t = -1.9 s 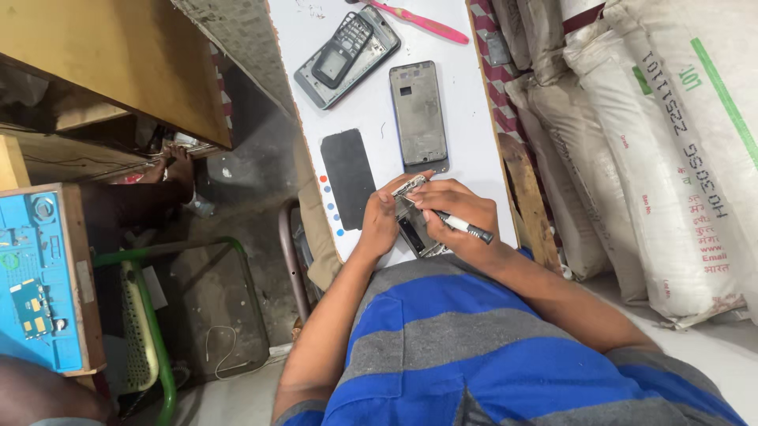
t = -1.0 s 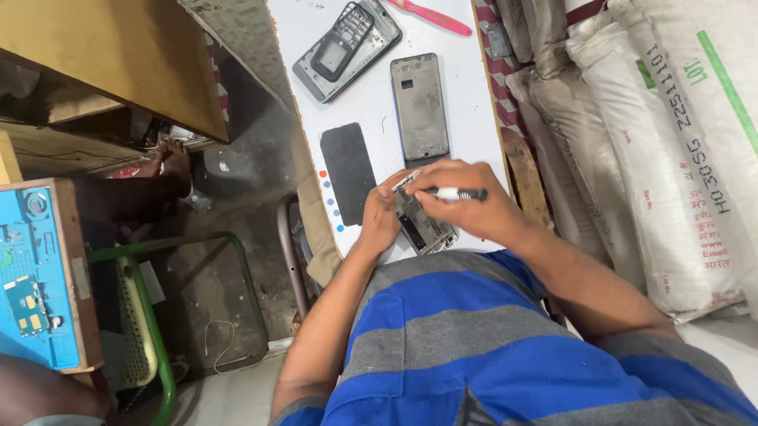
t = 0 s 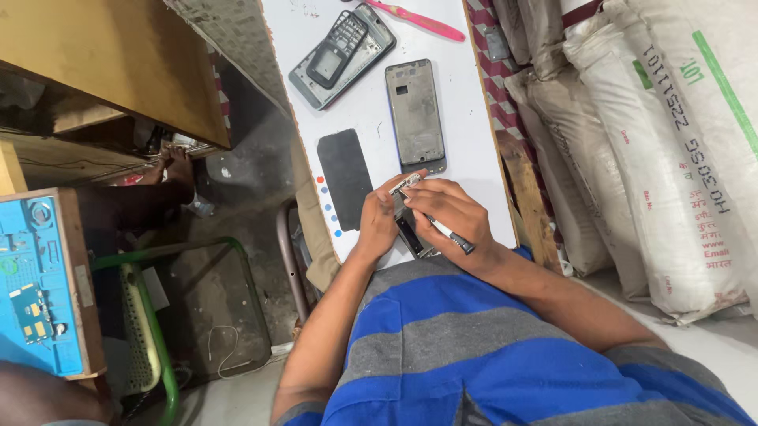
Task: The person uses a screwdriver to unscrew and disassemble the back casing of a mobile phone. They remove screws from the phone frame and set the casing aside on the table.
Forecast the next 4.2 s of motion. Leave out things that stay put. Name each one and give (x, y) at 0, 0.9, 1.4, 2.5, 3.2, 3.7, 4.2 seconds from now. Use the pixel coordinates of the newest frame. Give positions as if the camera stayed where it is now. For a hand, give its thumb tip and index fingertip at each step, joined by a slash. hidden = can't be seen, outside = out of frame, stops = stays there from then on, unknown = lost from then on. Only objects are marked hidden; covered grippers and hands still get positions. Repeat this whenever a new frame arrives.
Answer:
black and white screwdriver: (442, 228) (455, 220) (450, 227) (445, 209) (441, 227) (441, 226) (455, 221)

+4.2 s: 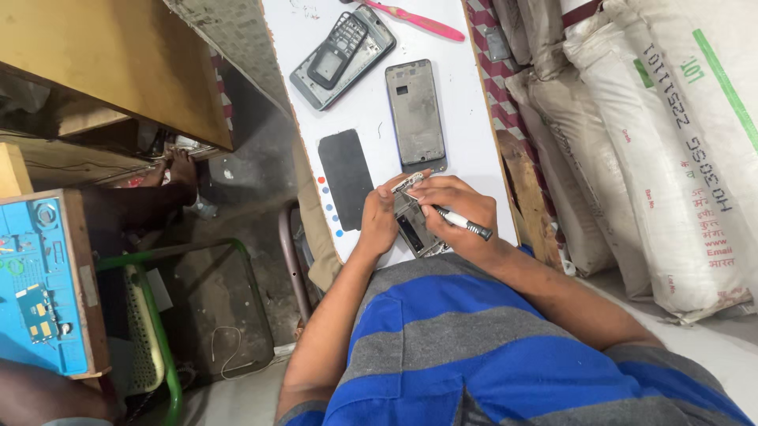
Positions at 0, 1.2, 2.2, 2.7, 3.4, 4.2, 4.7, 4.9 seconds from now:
black and white screwdriver: (456, 219) (437, 219) (456, 203) (448, 199) (426, 195) (431, 194) (461, 167) (431, 150)
left hand: (381, 188)/(424, 178) (394, 187)/(402, 182) (374, 187)/(412, 175) (365, 186)/(413, 170) (371, 208)/(414, 164) (375, 196)/(416, 169) (362, 195)/(416, 168) (362, 194)/(414, 171)
right hand: (425, 207)/(420, 194) (410, 200)/(406, 189) (427, 196)/(420, 184) (419, 196)/(415, 180) (394, 194)/(399, 185) (404, 192)/(407, 184) (426, 163)/(433, 157) (402, 147)/(401, 139)

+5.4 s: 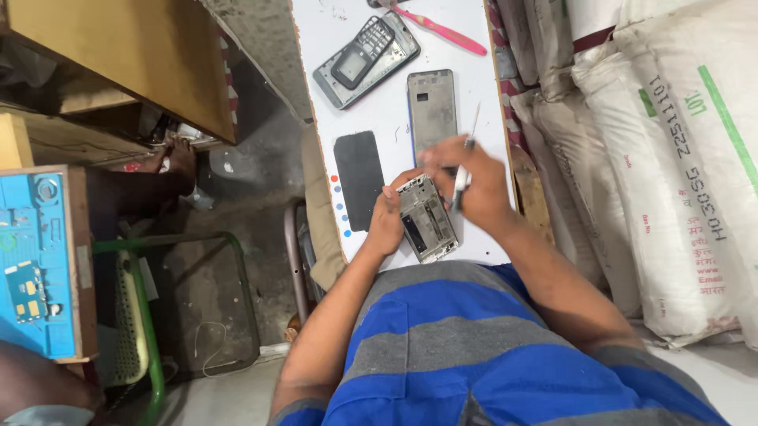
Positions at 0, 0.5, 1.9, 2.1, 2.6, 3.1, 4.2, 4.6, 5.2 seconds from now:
black and white screwdriver: (463, 169) (446, 194) (487, 184) (461, 215) (460, 210) (459, 205) (465, 202) (465, 199) (460, 208)
right hand: (426, 169)/(428, 155) (428, 198)/(421, 194) (485, 180)/(456, 172) (439, 209)/(437, 194) (435, 204)/(433, 189) (433, 201)/(429, 188) (440, 201)/(433, 188) stops

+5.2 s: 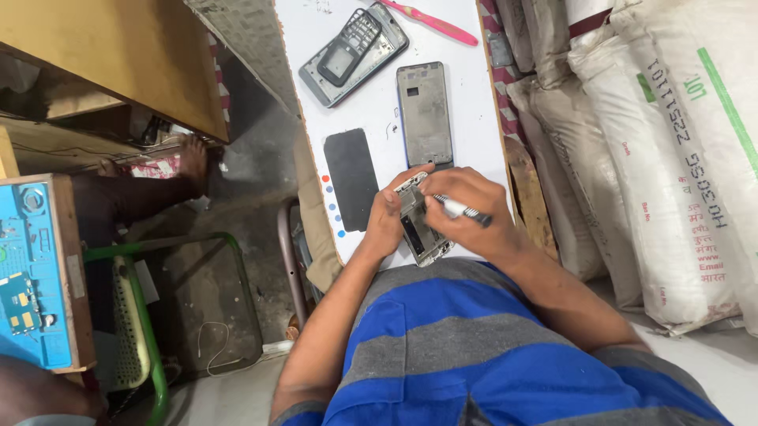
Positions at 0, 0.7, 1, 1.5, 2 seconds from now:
black and white screwdriver: (452, 207) (461, 187) (466, 188) (463, 202) (462, 180)
right hand: (431, 203)/(427, 189) (430, 193)/(422, 184) (434, 192)/(424, 184) (435, 196)/(426, 187) (430, 187)/(423, 181)

